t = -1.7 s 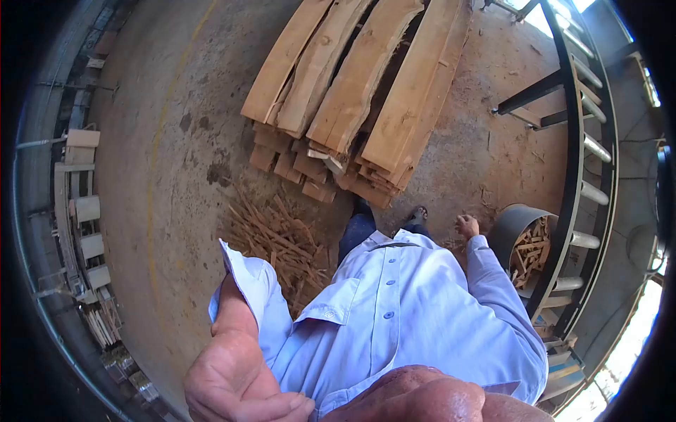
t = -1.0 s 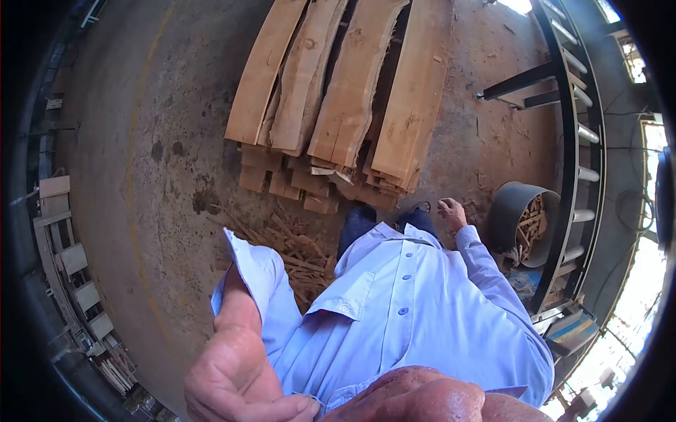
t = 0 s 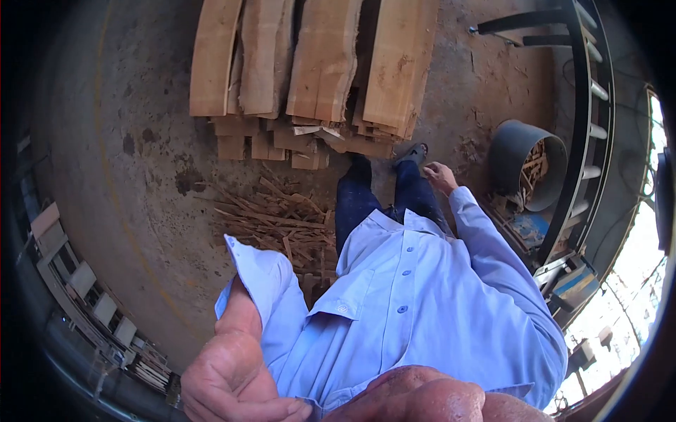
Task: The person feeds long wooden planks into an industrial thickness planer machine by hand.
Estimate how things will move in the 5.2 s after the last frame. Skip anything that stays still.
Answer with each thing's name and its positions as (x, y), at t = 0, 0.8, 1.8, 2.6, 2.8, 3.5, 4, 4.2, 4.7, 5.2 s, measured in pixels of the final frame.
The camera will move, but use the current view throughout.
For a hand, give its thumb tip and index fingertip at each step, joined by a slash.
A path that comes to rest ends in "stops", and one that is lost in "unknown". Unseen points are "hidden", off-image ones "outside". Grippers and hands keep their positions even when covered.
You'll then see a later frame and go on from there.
long wooden plank: (401, 37) (403, 11) (543, 113) (573, 184) (570, 164) (531, 78) (541, 82) (550, 91) (589, 116) (588, 222)
left hand: outside (377, 104)/(362, 100) (472, 235)/(469, 219) (535, 208)/(529, 207) (543, 153)/(536, 151) (530, 112)/(520, 107) (522, 115)/(516, 111) (526, 145)/(520, 140) (561, 178)/(556, 170) (572, 206)/(568, 207)
right hand: (425, 168)/(427, 168) (440, 233)/(439, 234) (485, 236)/(474, 221) (523, 297)/(524, 286) (526, 302)/(526, 290) (501, 261)/(492, 259) (503, 268)/(490, 271) (500, 275)/(488, 277) (502, 291)/(494, 287) (511, 330)/(513, 314)

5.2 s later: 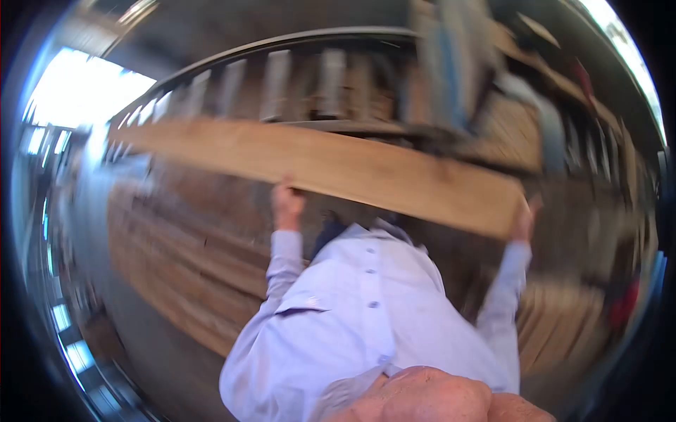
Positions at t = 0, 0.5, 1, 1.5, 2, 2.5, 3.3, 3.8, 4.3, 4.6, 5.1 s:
long wooden plank: (280, 154) (350, 152) (316, 108) (313, 64) (259, 70) (256, 64) (287, 55) (306, 60) hidden hidden hidden
left hand: (285, 173)/(293, 171) (270, 160)/(276, 158) (298, 131)/(301, 131) (333, 77)/(333, 83) (321, 64)/(294, 65) (306, 57)/(282, 58) (257, 70)/(239, 71) (330, 78)/(311, 86) unknown
right hand: (536, 199)/(512, 187) (551, 197)/(521, 179) (551, 143)/(532, 139) (540, 81)/(533, 86) (520, 93)/(529, 93) (516, 83)/(513, 83) (499, 112)/(493, 111) (553, 154)/(551, 153) (554, 145)/(566, 148) stops

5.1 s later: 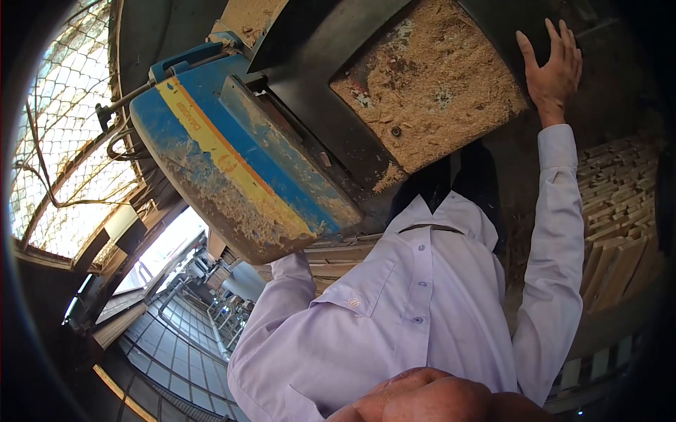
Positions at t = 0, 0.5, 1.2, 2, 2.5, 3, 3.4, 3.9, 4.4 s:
long wooden plank: hidden hidden (231, 199) (229, 217) (230, 218) (229, 209) (232, 198) (241, 177) (233, 203)
right hand: (521, 39)/(548, 20) (520, 37)/(544, 19) (524, 37)/(548, 20) (516, 44)/(544, 27) (517, 45)/(542, 29) (525, 45)/(550, 27) (528, 46)/(551, 27) (514, 48)/(554, 26) (455, 11)/outside

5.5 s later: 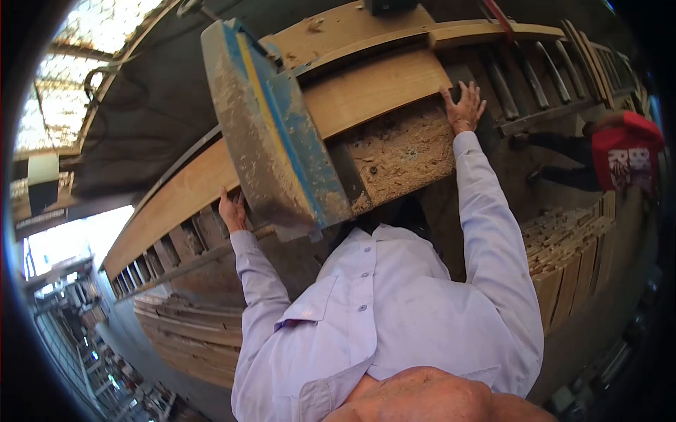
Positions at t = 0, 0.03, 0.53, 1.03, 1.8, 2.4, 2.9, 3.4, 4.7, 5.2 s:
long wooden plank: (217, 172) (214, 175) (213, 175) (212, 176) (201, 183) (198, 184) (185, 196) (182, 196) (216, 170) (216, 169)
short cut wooden board: hidden hidden hidden hidden (378, 87) (413, 111) (526, 93) (535, 93) stops
left hand: (220, 188)/(229, 183) (220, 188)/(229, 184) (211, 194)/(222, 194) (210, 195)/(222, 195) (211, 193)/(223, 193) (212, 193)/(222, 192) (211, 193)/(219, 193) (222, 186)/(229, 182) (248, 178)/(258, 180) (211, 198)/(222, 198)
right hand: (442, 90)/(464, 81) (443, 90)/(464, 81) (438, 91)/(461, 79) (439, 90)/(459, 81) (396, 107)/(393, 109) (442, 128)/(442, 129) (505, 104)/(508, 98) (452, 117)/(469, 102) (433, 89)/(458, 78) (430, 89)/(452, 77)

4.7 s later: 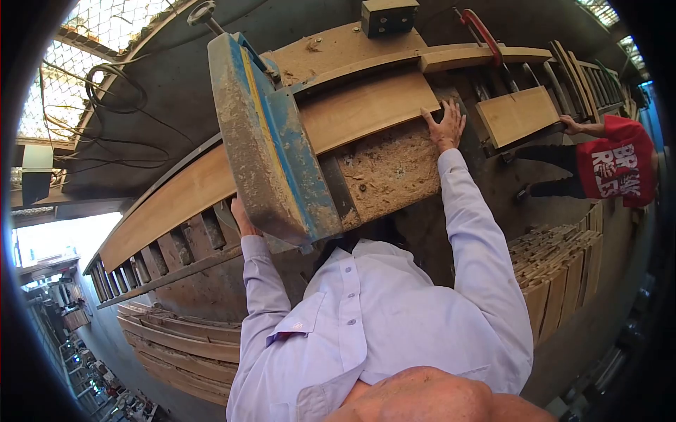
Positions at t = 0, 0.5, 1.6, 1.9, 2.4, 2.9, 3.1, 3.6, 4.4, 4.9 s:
long wooden plank: (211, 179) (210, 179) (190, 196) (189, 197) (185, 196) (189, 193) (180, 196) (171, 207) (216, 177) (265, 146)
short cut wooden board: hidden hidden hidden hidden (345, 126) (401, 152) (466, 142) (526, 128) (529, 117) (529, 117)
left hand: (241, 191)/(250, 193) (204, 207)/(214, 209) (203, 209)/(214, 209) (201, 206)/(216, 206) (207, 200)/(218, 204) (205, 199)/(217, 202) (206, 199)/(218, 200) (203, 202)/(209, 198) (208, 199)/(216, 196) (230, 191)/(240, 189)
right hand: (422, 111)/(446, 100) (420, 111)/(441, 100) (420, 110)/(441, 100) (414, 113)/(437, 100) (380, 124)/(377, 124) (408, 154)/(408, 154) (476, 140)/(472, 140) (484, 136)/(489, 129) (443, 130)/(457, 120) (429, 111)/(449, 102)

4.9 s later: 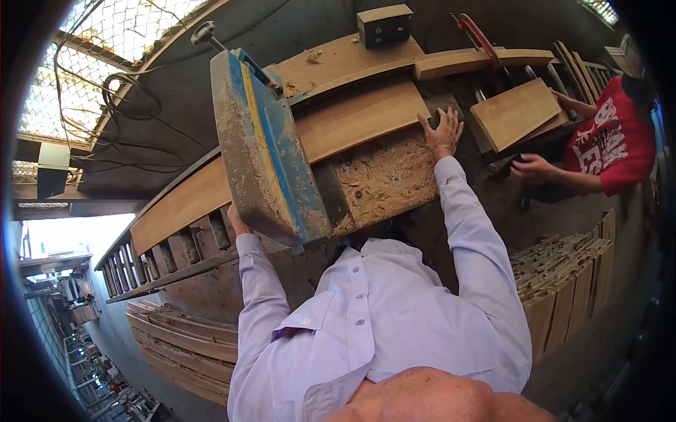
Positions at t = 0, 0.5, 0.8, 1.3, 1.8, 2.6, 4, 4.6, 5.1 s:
long wooden plank: (264, 153) (252, 164) (237, 169) (251, 164) (247, 167) (194, 199) (192, 202) (281, 160) (303, 153)
left hand: (234, 195)/(244, 194) (234, 194)/(243, 194) (210, 205)/(219, 204) (211, 205)/(219, 204) (210, 205)/(220, 205) (211, 204)/(221, 205) (226, 202)/(226, 205) (215, 206)/(219, 203) (239, 208)/(247, 208)
right hand: (422, 117)/(443, 108) (418, 116)/(436, 107) (414, 115)/(434, 106) (418, 116)/(437, 107) (418, 115)/(436, 106) (408, 134)/(407, 129) (442, 142)/(452, 131) (432, 139)/(448, 125) (429, 134)/(443, 123)

